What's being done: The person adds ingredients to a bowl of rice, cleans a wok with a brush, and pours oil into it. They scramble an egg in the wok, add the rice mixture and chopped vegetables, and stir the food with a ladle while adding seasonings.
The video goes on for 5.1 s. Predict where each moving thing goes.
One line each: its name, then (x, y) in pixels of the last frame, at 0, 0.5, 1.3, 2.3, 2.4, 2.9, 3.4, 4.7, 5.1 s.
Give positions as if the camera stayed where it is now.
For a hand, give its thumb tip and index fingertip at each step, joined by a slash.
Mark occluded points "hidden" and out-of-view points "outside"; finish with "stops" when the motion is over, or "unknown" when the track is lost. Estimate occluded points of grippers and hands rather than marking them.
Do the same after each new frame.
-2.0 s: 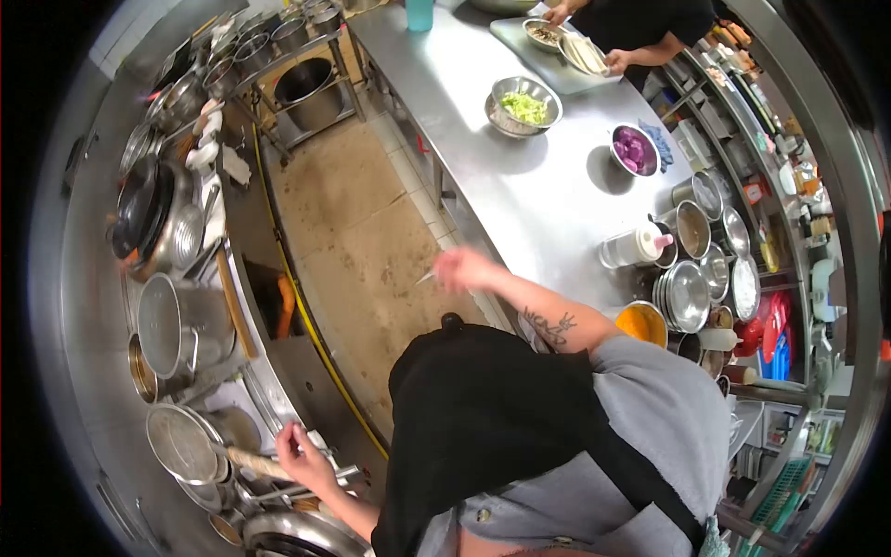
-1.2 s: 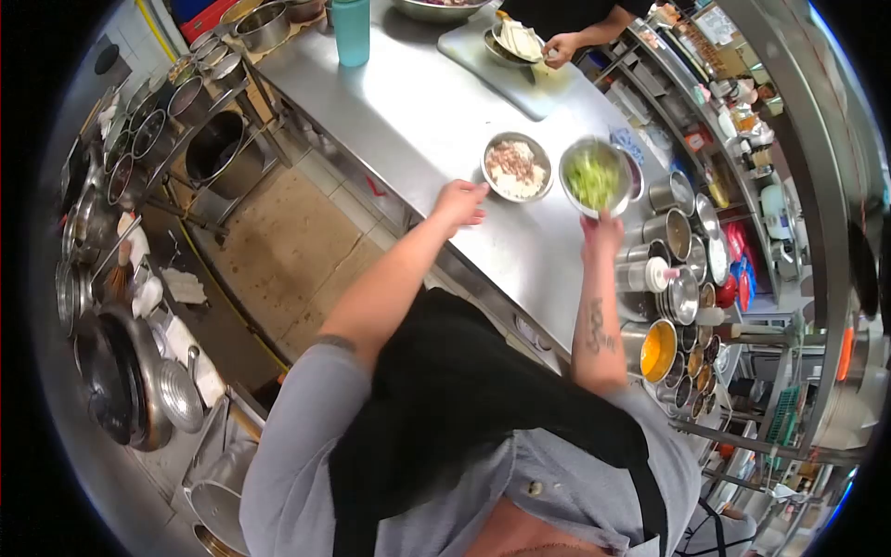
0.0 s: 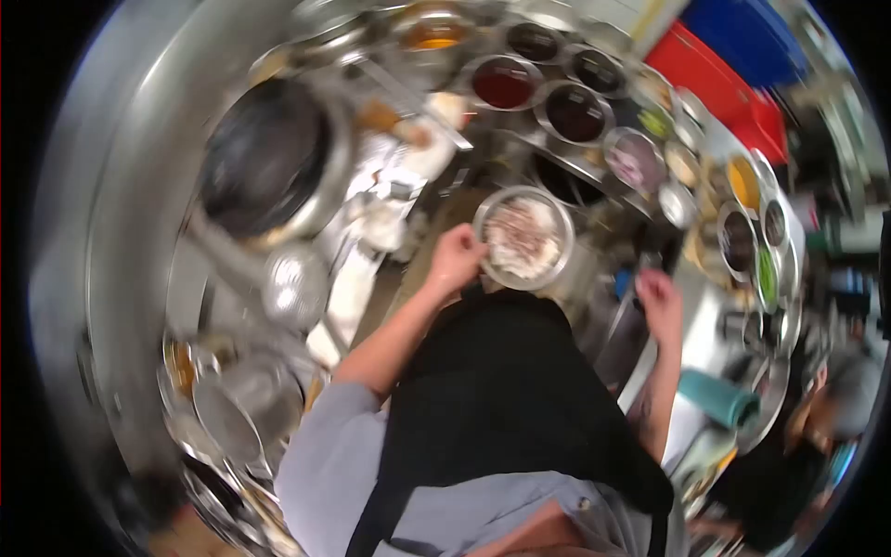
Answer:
steel bowl of rice and diced meat: (523, 238) (625, 158) (646, 153) (652, 153) (655, 150) (648, 151) (646, 154) (653, 160) (657, 152)
small metal seasoning spoon: hidden hidden (703, 143) (710, 145) (712, 149) (700, 178) (695, 183) (702, 212) (697, 204)
left hand: (483, 248)/(474, 251) (596, 152)/(594, 149) (622, 140)/(619, 137) (629, 143)/(625, 140) (632, 141)/(628, 138) (627, 143)/(623, 139) (624, 144)/(623, 141) (633, 148)/(631, 146) (633, 141)/(632, 137)
right hand: (638, 284)/(640, 275) (674, 170)/(675, 172) (712, 147)/(710, 149) (727, 181)/(723, 178) (731, 184)/(727, 180) (705, 193)/(702, 193) (705, 204)/(701, 202) (712, 244)/(708, 241) (697, 227)/(697, 224)

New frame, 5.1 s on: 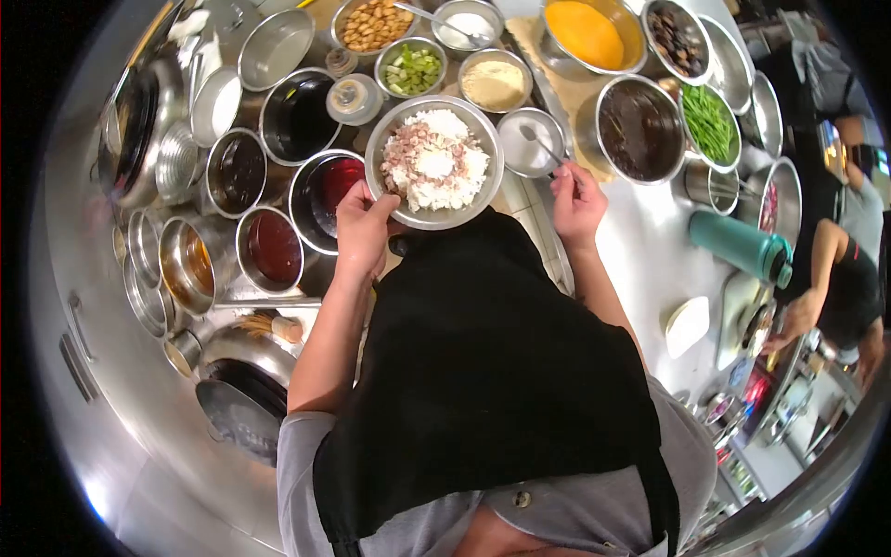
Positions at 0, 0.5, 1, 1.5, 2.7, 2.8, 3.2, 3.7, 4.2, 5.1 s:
steel bowl of rice and diced meat: (433, 162) (324, 318) (479, 515) (655, 420) hidden hidden hidden hidden hidden hidden
small metal seasoning spoon: (544, 146) (523, 166) hidden hidden hidden hidden hidden hidden hidden hidden
left hand: (396, 195)/(389, 196) (332, 359)/(322, 350) (503, 507)/(501, 508) (650, 413)/(656, 403) (459, 409)/(458, 404) (464, 407)/(468, 407) (408, 455)/(416, 449) (372, 466)/(373, 461) (389, 514)/(375, 516) (349, 408)/(342, 416)
right hand: (567, 171)/(566, 162) (496, 268)/(487, 263) (458, 506)/(466, 494) (473, 485)/(481, 460) (436, 401)/(437, 392) (435, 407)/(436, 398) (406, 425)/(412, 413) (365, 397)/(372, 389) outside (367, 365)/(379, 347)

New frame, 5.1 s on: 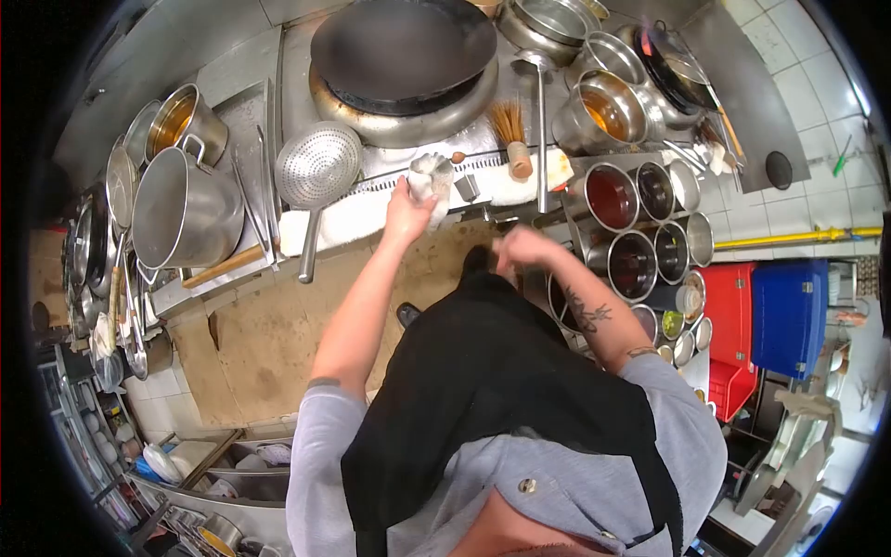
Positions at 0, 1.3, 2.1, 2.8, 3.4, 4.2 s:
small white cloth: (430, 182) (413, 119) (415, 123) (406, 124) (377, 175) (404, 164)
bamboo wok brush: (512, 139) (452, 15) (415, 69) (513, 128) stops
long steel ladle: (540, 128) (540, 128) (540, 128) (544, 100) (593, 91) (651, 137)
left hand: (433, 200)/(407, 179) (407, 94)/(405, 97) (406, 99)/(403, 101) (399, 94)/(407, 99) (365, 156)/(383, 156) (398, 146)/(407, 146)
right hand: (492, 246)/(504, 264) (463, 33)/(463, 29) (437, 58)/(431, 60) (543, 158)/(549, 156) (572, 154)/(574, 147) (656, 185)/(650, 183)

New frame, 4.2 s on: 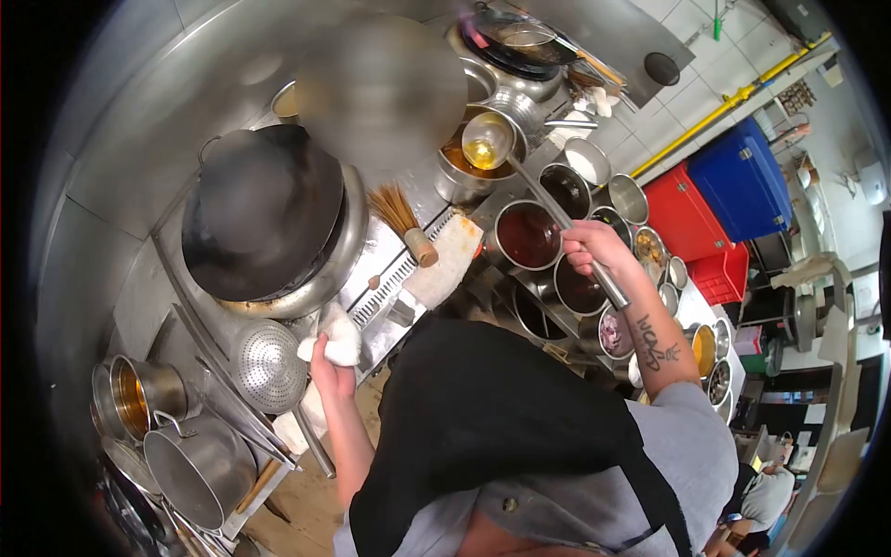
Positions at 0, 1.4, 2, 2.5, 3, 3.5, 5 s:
steel bowl of rice and diced meat: hidden outside outside outside outside outside (646, 362)
small white cloth: (336, 337) (371, 339) stops
long steel ladle: (540, 199) (343, 216) (335, 249) (507, 386) (633, 538) outside (708, 421)
left hand: (321, 335)/(327, 325) (343, 407)/(319, 407) (444, 442)/(448, 420) (479, 494)/(492, 480) (559, 522)/(556, 519) outside (643, 366)/(643, 364)
right hand: (567, 233)/(560, 232) (408, 240)/(402, 237) (416, 283)/(392, 256) (480, 420)/(462, 394) (595, 553)/(600, 533) outside (705, 438)/(703, 429)

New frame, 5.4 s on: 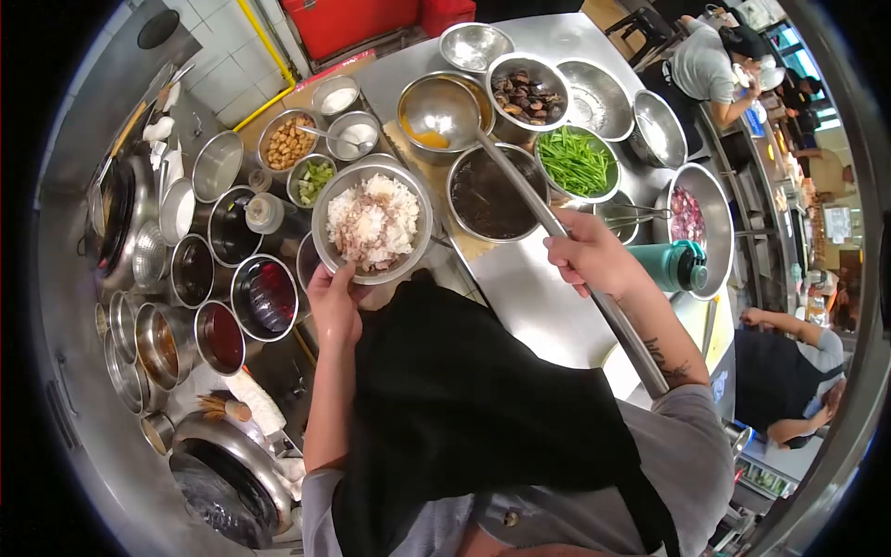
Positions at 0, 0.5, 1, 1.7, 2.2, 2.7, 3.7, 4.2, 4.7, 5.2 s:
steel bowl of rice and diced meat: (372, 223) (370, 215) (371, 199) (349, 166) (156, 365) (314, 536) (324, 520) stops
long steel ladle: (533, 206) (533, 191) (531, 180) (454, 194) (150, 456) (207, 520) (238, 513) (229, 504) (236, 511) (233, 510)
left hand: (349, 263)/(349, 256) (346, 256)/(345, 252) (348, 235)/(349, 235) (321, 189)/(319, 199) (175, 399)/(177, 393) (332, 548)/(331, 545) (337, 542)/(339, 540) (326, 541)/(325, 540) (331, 538)/(330, 536) (320, 527)/(320, 525)
right hand: (551, 248)/(539, 222) (550, 223)/(538, 217) (570, 197)/(537, 192) (536, 244)/(484, 219) (183, 493)/(172, 460) (199, 515)/(209, 523) (241, 504)/(233, 495) (244, 493)/(232, 490) (251, 504)/(237, 495) (232, 498)/(230, 488)

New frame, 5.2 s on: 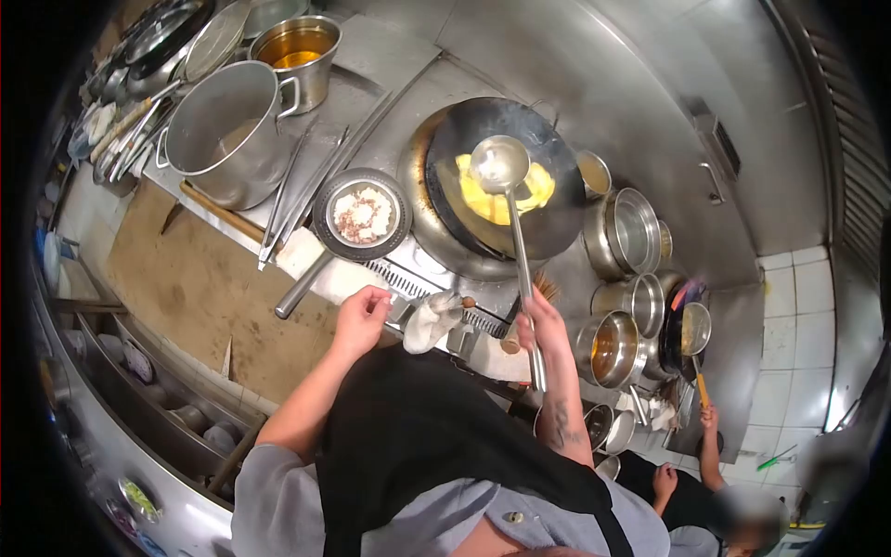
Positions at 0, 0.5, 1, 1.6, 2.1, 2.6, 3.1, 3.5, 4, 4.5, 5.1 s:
long steel ladle: (518, 244) (554, 251) (533, 262) (533, 262) (552, 269) (616, 392) (596, 409) (618, 417) (575, 272) (521, 256) (532, 270)
left hand: (387, 301)/(388, 300) (511, 271)/(509, 264) (439, 320)/(441, 317) (407, 285)/(413, 281) (411, 293)/(415, 291) (431, 293)/(434, 293) (420, 291)/(424, 289) (414, 291)/(419, 290) (421, 293)/(427, 290) (405, 300)/(408, 296) (429, 307)/(431, 303)
right hand: (528, 302)/(525, 285) (541, 291)/(557, 270) (540, 320)/(539, 301) (526, 314)/(543, 288) (522, 324)/(534, 310) (583, 419)/(589, 410) (580, 422)/(580, 421) (601, 436)/(601, 427) (579, 316)/(580, 315) (520, 310)/(525, 280) (535, 328)/(538, 297)

